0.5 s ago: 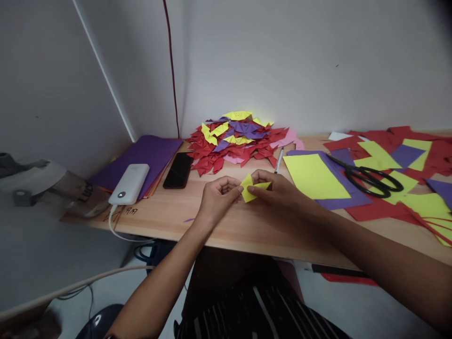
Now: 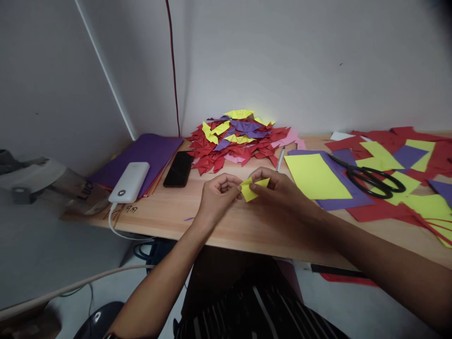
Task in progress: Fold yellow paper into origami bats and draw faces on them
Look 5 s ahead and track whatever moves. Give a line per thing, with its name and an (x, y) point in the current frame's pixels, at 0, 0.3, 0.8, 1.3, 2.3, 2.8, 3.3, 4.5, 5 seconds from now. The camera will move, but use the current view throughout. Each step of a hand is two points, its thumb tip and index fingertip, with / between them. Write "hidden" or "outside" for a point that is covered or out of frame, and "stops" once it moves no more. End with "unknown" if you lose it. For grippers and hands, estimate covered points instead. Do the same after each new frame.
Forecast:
small folded yellow origami paper: (249, 189) (250, 190) (249, 190) (249, 190) (250, 191) (250, 190) (250, 193) (248, 171) (253, 172)

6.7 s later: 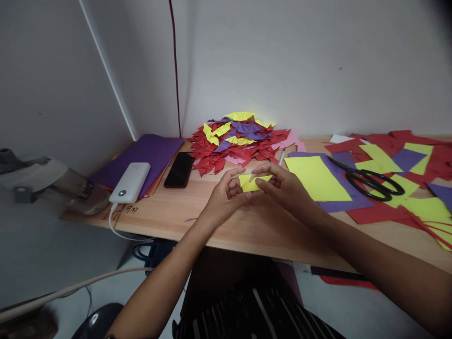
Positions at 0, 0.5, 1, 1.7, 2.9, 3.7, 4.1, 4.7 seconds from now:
left hand: (253, 194)/(245, 171) (243, 197)/(243, 174) (243, 197)/(245, 176) (246, 189)/(238, 183) (247, 191)/(241, 203) (241, 186)/(235, 198) (246, 185)/(243, 202) (239, 187)/(237, 192)
right hand: (258, 182)/(254, 176) (249, 194)/(243, 178) (254, 189)/(248, 182) (251, 186)/(251, 178) (249, 195)/(263, 201) (260, 184)/(248, 164) (253, 189)/(251, 191) (251, 191)/(249, 178)

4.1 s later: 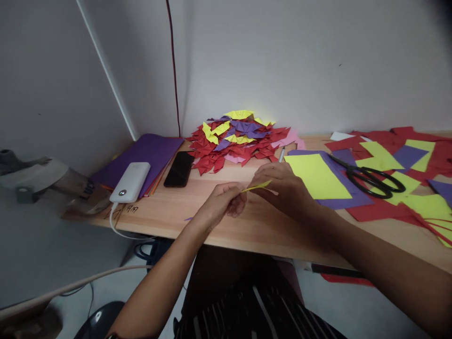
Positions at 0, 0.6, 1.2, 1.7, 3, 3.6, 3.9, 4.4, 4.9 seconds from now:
small folded yellow origami paper: (256, 186) (243, 178) (243, 178) (245, 177) stops
left hand: (245, 184)/(243, 200) (238, 185)/(237, 190) (242, 188)/(240, 192) (248, 189)/(245, 192) stops
right hand: (253, 188)/(251, 189) (250, 190)/(249, 176) (251, 188)/(249, 189) (253, 186)/(254, 189) (250, 185)/(252, 187) (250, 185)/(251, 187) (251, 185)/(255, 188) (249, 187)/(251, 191) (250, 187)/(252, 191)

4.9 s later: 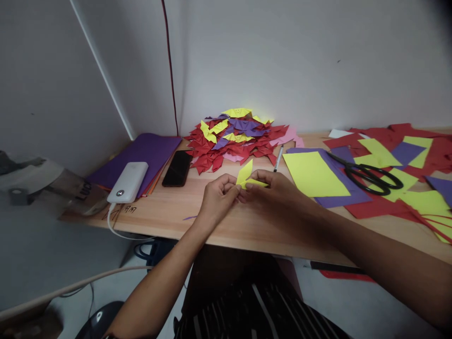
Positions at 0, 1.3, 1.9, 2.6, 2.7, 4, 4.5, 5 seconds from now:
right hand: (249, 186)/(251, 190) (249, 190)/(247, 190) (247, 193)/(250, 199) (249, 187)/(250, 194) (247, 187)/(248, 192) (251, 186)/(258, 188) (250, 188)/(256, 189) (246, 192)/(253, 193)

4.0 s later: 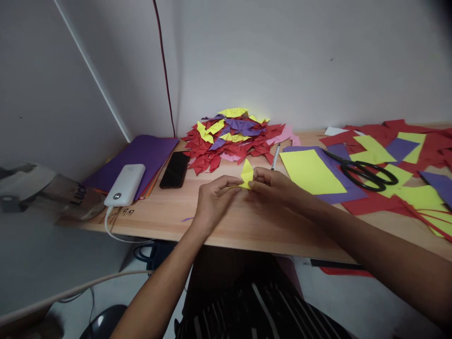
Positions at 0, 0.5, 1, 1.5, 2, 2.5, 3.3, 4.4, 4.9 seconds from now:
small folded yellow origami paper: (246, 176) (244, 178) (242, 181) (242, 182) (238, 182) stops
left hand: (240, 189)/(243, 184) (241, 188)/(242, 188) (239, 187)/(237, 189) (241, 187)/(233, 183) (240, 185)/(236, 191) (243, 185)/(233, 194) stops
right hand: (248, 186)/(255, 188) (247, 188)/(253, 189) (244, 192)/(250, 193) (246, 189)/(252, 194) (244, 192)/(250, 198) (243, 195)/(247, 201) (243, 193)/(250, 201) (245, 197)/(242, 203) (244, 196)/(246, 204)

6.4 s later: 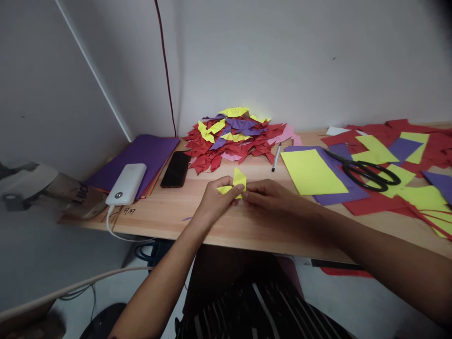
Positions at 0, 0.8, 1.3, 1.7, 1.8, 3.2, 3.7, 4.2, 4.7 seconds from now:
left hand: (246, 187)/(238, 195) (248, 190)/(241, 190) (242, 184)/(238, 187) (240, 185)/(232, 191) (240, 185)/(232, 191) (240, 184)/(235, 185) stops
right hand: (243, 198)/(251, 206) (246, 200)/(254, 208) (243, 200)/(250, 208) (242, 198)/(248, 208) (242, 198)/(248, 208) (243, 192)/(248, 198) (247, 186)/(245, 184) (248, 187)/(247, 185) (251, 185)/(249, 184)

